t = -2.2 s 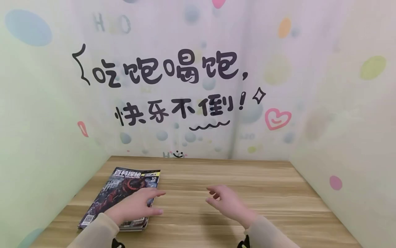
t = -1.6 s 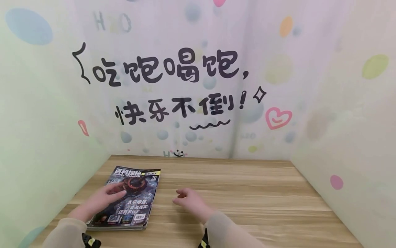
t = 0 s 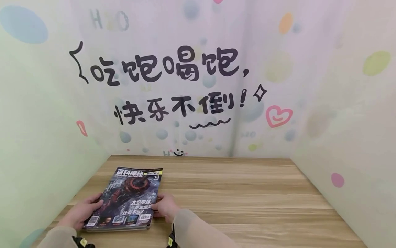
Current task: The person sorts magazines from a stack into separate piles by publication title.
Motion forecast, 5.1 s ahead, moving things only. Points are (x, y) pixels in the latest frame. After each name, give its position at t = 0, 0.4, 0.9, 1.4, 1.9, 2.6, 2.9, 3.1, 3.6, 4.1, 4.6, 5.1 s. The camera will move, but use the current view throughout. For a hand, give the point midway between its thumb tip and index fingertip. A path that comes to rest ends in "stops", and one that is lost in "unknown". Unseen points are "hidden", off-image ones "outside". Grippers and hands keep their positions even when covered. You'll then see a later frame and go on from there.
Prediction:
dark science magazine with red machine on cover: (127, 196) (138, 195) (161, 191) (182, 186) (198, 184) (210, 183) stops
left hand: (103, 196) (116, 196) (139, 192) (160, 188) (176, 185) (187, 184) (188, 184) (188, 183) (187, 188) (188, 188) (190, 187) (188, 190)
right hand: (149, 201) (162, 199) (185, 195) (204, 192) (220, 190) (232, 190) (233, 190) (233, 190) (233, 190) stops

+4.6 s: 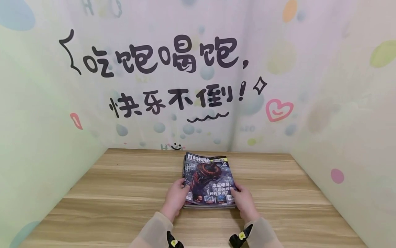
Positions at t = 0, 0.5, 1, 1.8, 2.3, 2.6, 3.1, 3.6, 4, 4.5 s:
dark science magazine with red machine on cover: (209, 178) (208, 177) (210, 176) (240, 175) (259, 176) (262, 178) (264, 178) stops
left hand: (186, 183) (184, 185) (186, 185) (222, 189) (244, 190) (251, 193) (250, 196) (252, 191) (229, 180) (199, 172)
right hand: (232, 185) (233, 183) (234, 187) (267, 186) (284, 186) (288, 188) (290, 189) (290, 185) (267, 179) (237, 179)

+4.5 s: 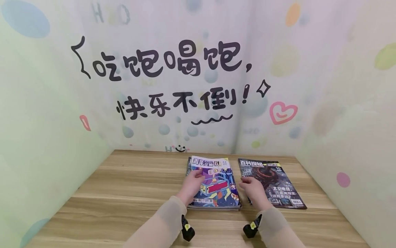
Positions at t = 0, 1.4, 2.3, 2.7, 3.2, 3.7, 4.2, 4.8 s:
purple cartoon-cover magazine: (213, 181) (213, 180) (213, 180) (212, 178) (212, 178) (212, 179) (213, 179) (204, 175)
left hand: (203, 174) (191, 184) (192, 186) (191, 185) (190, 185) (191, 185) (191, 185) (182, 183)
right hand: (240, 180) (233, 187) (233, 187) (233, 185) (234, 186) (234, 188) (235, 188) (225, 183)

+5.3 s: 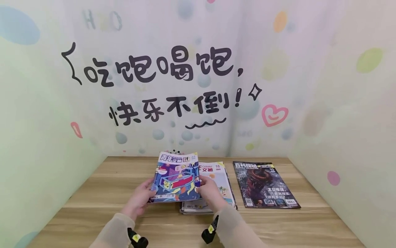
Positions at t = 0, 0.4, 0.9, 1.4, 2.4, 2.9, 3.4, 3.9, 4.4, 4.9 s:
purple cartoon-cover magazine: (176, 176) (159, 180) (151, 184) (147, 187) stops
white magazine with blue popsicle on cover: (213, 179) (213, 179) (213, 179) (213, 179) (213, 179) (213, 179) (213, 179) (213, 179) (204, 184) (204, 183)
left hand: (155, 184) (137, 189) (128, 193) (124, 193) (138, 188) (163, 189) (182, 188) (187, 191) (187, 194) (187, 196)
right hand: (198, 182) (179, 184) (167, 197) (160, 202) (168, 194) (193, 187) (214, 184) (226, 186) (228, 191) (228, 192)

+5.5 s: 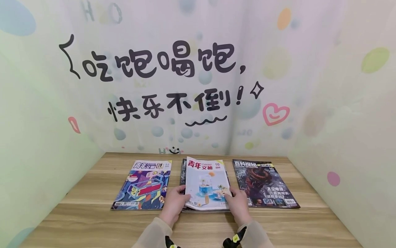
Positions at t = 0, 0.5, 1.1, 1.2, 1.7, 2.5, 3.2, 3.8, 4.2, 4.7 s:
white magazine with blue popsicle on cover: (207, 183) (207, 183) (206, 181) (206, 181) (207, 181) (207, 184) (207, 184) (206, 182) (196, 181) (174, 180)
left hand: (187, 190) (186, 191) (185, 190) (185, 190) (185, 190) (185, 191) (184, 190) (182, 189) (172, 188) (150, 188)
right hand: (228, 190) (228, 190) (228, 189) (228, 189) (229, 189) (228, 191) (229, 191) (228, 189) (217, 187) (196, 187)

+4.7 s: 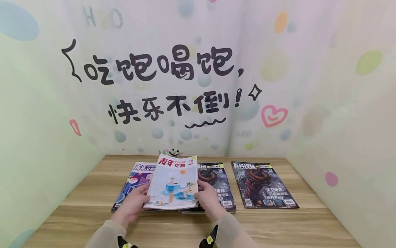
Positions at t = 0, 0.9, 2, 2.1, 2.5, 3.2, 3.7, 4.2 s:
white magazine with blue popsicle on cover: (174, 181) (145, 187) (143, 192) stops
left hand: (150, 189) (120, 195) unknown
right hand: (195, 188) (165, 193) (160, 199) (160, 198) (168, 192) (201, 185) (220, 186) (226, 190)

